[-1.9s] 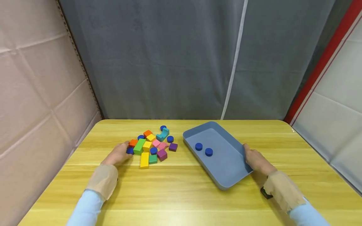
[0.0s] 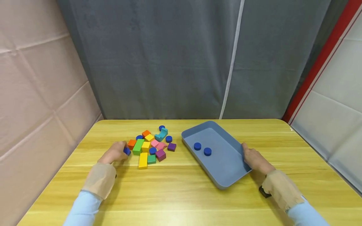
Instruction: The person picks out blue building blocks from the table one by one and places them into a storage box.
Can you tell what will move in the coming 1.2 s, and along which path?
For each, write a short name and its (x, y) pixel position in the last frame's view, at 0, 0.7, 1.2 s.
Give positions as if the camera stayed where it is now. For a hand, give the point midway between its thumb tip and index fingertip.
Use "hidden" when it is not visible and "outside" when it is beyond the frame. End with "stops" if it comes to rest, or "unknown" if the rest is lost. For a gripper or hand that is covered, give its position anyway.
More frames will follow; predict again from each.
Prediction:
round blue block: (127, 151) (142, 144) (161, 141)
left hand: (125, 155) (143, 145) (162, 144)

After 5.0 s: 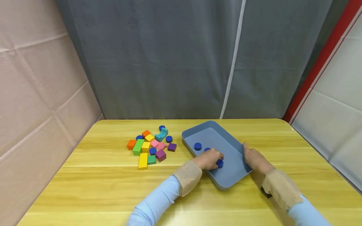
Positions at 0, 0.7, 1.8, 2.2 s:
left hand: (221, 165) (221, 164) (189, 149) (178, 145)

